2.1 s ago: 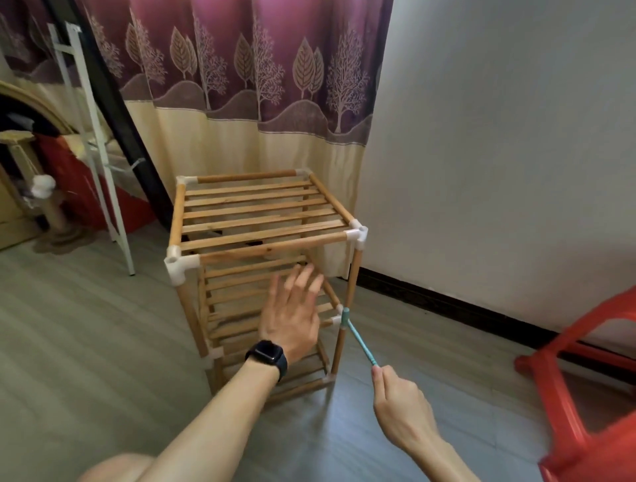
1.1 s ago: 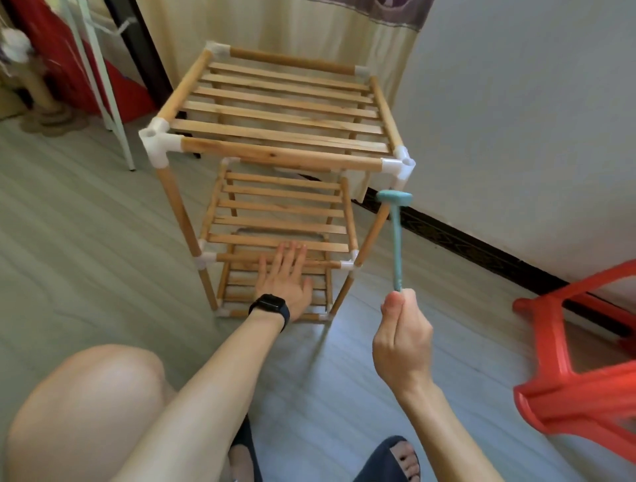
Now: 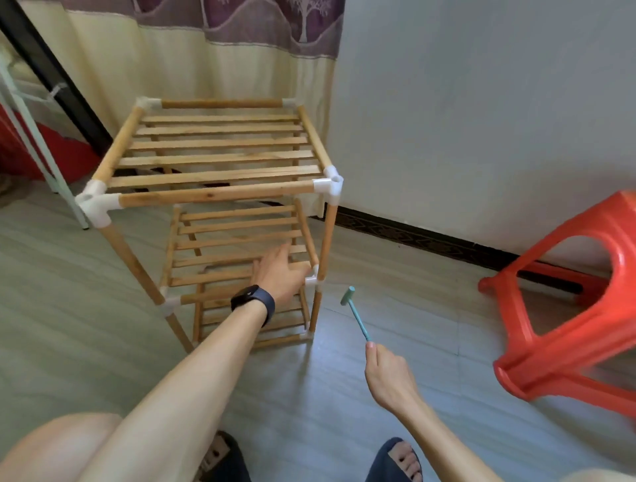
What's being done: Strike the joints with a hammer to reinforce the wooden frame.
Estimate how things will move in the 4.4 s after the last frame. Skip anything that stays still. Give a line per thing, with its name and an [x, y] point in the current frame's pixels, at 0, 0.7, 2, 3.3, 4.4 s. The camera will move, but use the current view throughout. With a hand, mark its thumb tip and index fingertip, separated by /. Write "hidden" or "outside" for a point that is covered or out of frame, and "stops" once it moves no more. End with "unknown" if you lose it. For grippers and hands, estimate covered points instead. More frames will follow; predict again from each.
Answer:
three-tier wooden slatted rack: [234, 234] [238, 236] [227, 229] [250, 220] [241, 233]
small teal hammer: [357, 316] [328, 299] [282, 283] [353, 285] [345, 279]
left hand: [309, 259]/[295, 240] [263, 220]/[294, 265] [184, 335]/[200, 284] [306, 281]/[290, 259] [282, 325]/[283, 276]
right hand: [370, 339]/[368, 367] [339, 331]/[339, 358] [269, 329]/[267, 352] [366, 310]/[366, 335] [352, 316]/[351, 339]

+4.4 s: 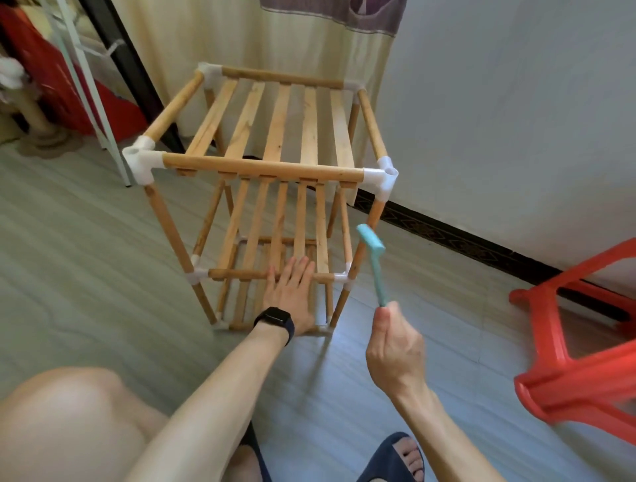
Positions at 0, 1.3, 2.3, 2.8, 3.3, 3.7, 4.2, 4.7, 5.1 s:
three-tier wooden slatted rack: [273, 209] [299, 204] [310, 194] [306, 194] [306, 194] [303, 189] [285, 203] stops
small teal hammer: [377, 266] [394, 295] [354, 235] [316, 265] [362, 282] [389, 282] [362, 290] [365, 260] [367, 279]
left hand: [303, 305]/[310, 257] [320, 271]/[309, 276] [298, 163]/[299, 142] [300, 167]/[300, 143] [332, 267]/[360, 229] [344, 255]/[319, 237] [260, 263]/[260, 252] [302, 296]/[300, 253] [295, 303]/[301, 253]
right hand: [380, 305]/[375, 328] [406, 330]/[404, 360] [356, 277]/[349, 302] [333, 297]/[329, 322] [373, 307]/[366, 333] [398, 311]/[395, 337] [375, 317]/[373, 342] [380, 301]/[377, 327] [370, 314]/[362, 336]

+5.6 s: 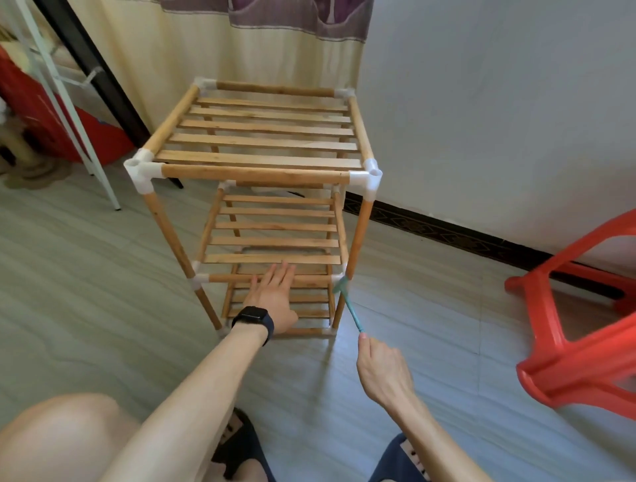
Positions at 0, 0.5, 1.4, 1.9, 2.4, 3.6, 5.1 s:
three-tier wooden slatted rack: [268, 214] [274, 219] [288, 221] [281, 216] [281, 216] [271, 213] [269, 214]
small teal hammer: [350, 306] [378, 313] [279, 307] [279, 285] [275, 298] [354, 294] [344, 316]
left hand: [288, 309]/[292, 263] [373, 160]/[385, 204] [222, 182]/[226, 206] [225, 180]/[230, 201] [220, 175]/[228, 193] [284, 271]/[287, 272] [279, 312]/[291, 261]
right hand: [366, 331]/[365, 362] [395, 337]/[387, 365] [299, 330]/[306, 352] [294, 315]/[295, 336] [290, 323]/[295, 344] [368, 326]/[372, 349] [361, 343]/[357, 368]

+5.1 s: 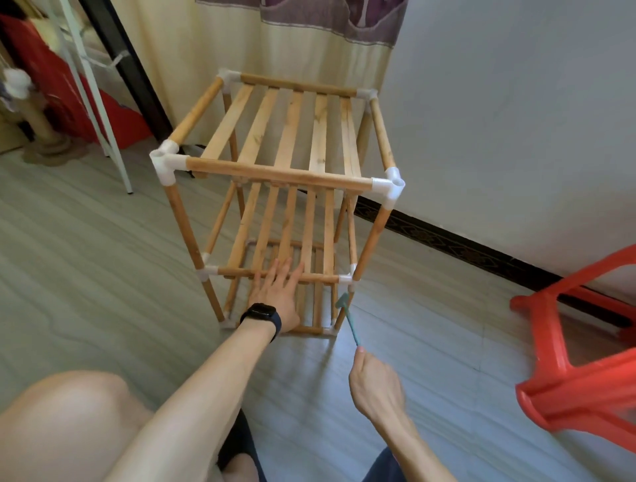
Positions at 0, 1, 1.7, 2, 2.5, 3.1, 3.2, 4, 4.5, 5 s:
three-tier wooden slatted rack: [283, 212] [319, 213] [324, 215] [324, 215] [324, 215] [331, 214] [338, 206] [332, 274] [361, 273] [394, 241]
small teal hammer: [350, 320] [344, 305] [325, 287] [312, 315] [373, 338] [378, 335] [395, 334] [506, 298] [572, 231] [505, 81]
left hand: [285, 311]/[301, 260] [319, 188]/[321, 217] [301, 182]/[303, 207] [303, 181]/[303, 210] [332, 308]/[325, 295] [301, 276]/[300, 277] [320, 272]/[315, 277] [330, 281]/[317, 288] [352, 245]/[337, 259] [332, 261]/[336, 272]
right hand: [364, 349]/[358, 374] [357, 340]/[358, 366] [327, 323]/[320, 343] [322, 341]/[315, 363] [379, 362]/[367, 382] [382, 361]/[364, 375] [394, 360]/[375, 372] [486, 314]/[459, 320] [557, 250]/[522, 259] [527, 124]/[498, 145]

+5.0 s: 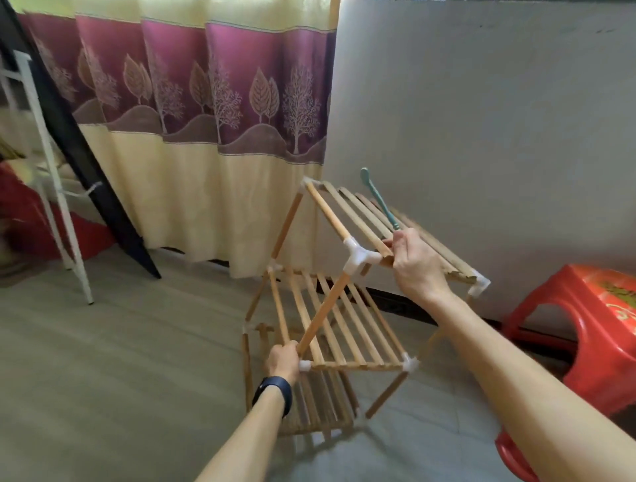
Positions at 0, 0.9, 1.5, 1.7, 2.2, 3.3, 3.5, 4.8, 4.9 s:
three-tier wooden slatted rack: [338, 318] [317, 318] [317, 318] [317, 318] [317, 318] [320, 329] [298, 334] [292, 317] [292, 317]
small teal hammer: [381, 201] [344, 251] [346, 258] [389, 227] [361, 286] [427, 206] [393, 220] [439, 231] [372, 227]
left hand: [292, 345]/[298, 354] [277, 266]/[279, 251] [275, 268]/[280, 258] [274, 267]/[280, 257] [276, 265]/[281, 254] [347, 255]/[327, 265] [333, 243]/[320, 230] [325, 252]/[306, 233] [325, 254]/[309, 234]
right hand: [400, 226]/[390, 239] [363, 277]/[367, 316] [362, 299]/[356, 335] [381, 285]/[368, 319] [386, 317]/[387, 356] [444, 223]/[442, 251] [412, 229]/[411, 251] [411, 234]/[400, 232] [391, 241]/[386, 242]

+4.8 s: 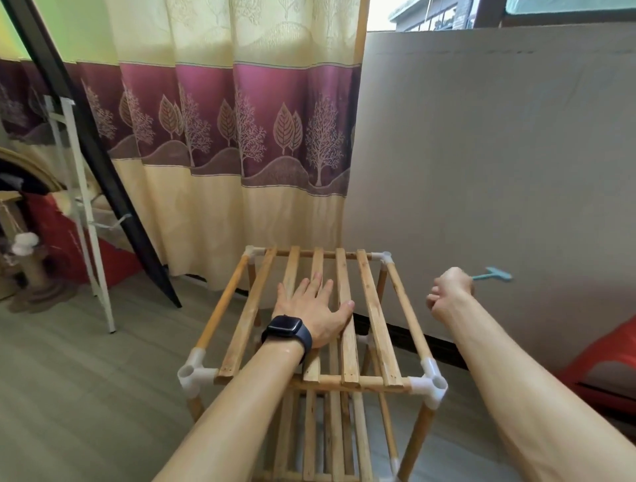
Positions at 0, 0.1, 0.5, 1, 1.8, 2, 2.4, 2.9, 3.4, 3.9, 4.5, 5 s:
small teal hammer: [485, 276] [404, 269] [448, 230] [381, 221] [255, 183] [259, 193] [282, 220] [478, 281] [469, 452] outside outside outside
left hand: [351, 298]/[330, 274] [351, 300]/[334, 275] [352, 301]/[337, 276] [348, 296]/[335, 275] [258, 292]/[230, 266] [260, 293]/[231, 271] [262, 295]/[233, 273] [455, 352]/[428, 297] [436, 350]/[437, 330] outside outside [348, 331]/[352, 315]
right hand: [449, 277]/[437, 275] [426, 284]/[421, 287] [440, 244]/[423, 259] [399, 231]/[397, 249] [270, 219]/[274, 236] [276, 223]/[280, 238] [304, 222]/[307, 242] [491, 308]/[488, 338] [485, 476]/outside outside outside [419, 278]/[413, 298]

